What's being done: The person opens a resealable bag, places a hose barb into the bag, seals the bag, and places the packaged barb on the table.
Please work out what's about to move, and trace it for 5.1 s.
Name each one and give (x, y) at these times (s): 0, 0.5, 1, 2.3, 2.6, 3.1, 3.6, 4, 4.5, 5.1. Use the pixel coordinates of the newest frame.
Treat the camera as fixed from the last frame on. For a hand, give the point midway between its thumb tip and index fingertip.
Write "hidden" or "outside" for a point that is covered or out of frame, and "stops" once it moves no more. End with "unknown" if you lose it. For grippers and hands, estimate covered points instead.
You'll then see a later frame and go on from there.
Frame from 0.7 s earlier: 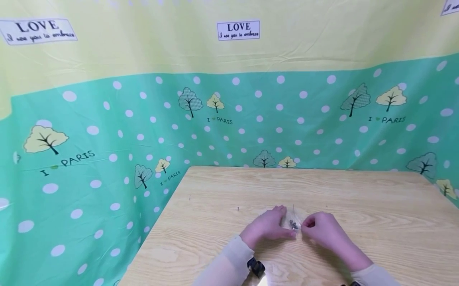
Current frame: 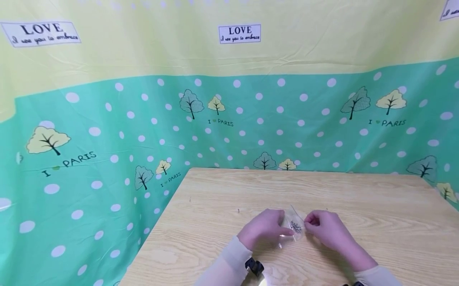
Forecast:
clear resealable bag with small metal parts: (290, 228) (290, 233) (290, 234) (298, 205) (298, 213) (303, 211) (301, 211) (301, 217) (302, 220) (302, 222)
left hand: (287, 229) (289, 211) (287, 213) (283, 191) (283, 191) (291, 196) (294, 197) (297, 200) (300, 204) (302, 209)
right hand: (304, 227) (306, 225) (307, 224) (313, 198) (313, 198) (316, 196) (311, 199) (309, 202) (308, 206) (305, 210)

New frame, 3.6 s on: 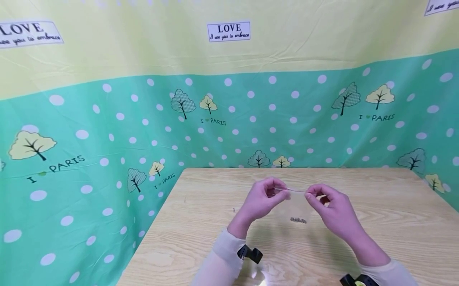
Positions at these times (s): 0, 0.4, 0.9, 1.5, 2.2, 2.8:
clear resealable bag with small metal parts: (295, 207) (296, 213) (296, 216) (296, 219) (292, 212) (297, 220)
left hand: (288, 194) (290, 197) (294, 201) (296, 206) (286, 198) (285, 206)
right hand: (305, 195) (303, 198) (301, 203) (299, 207) (302, 204) (310, 208)

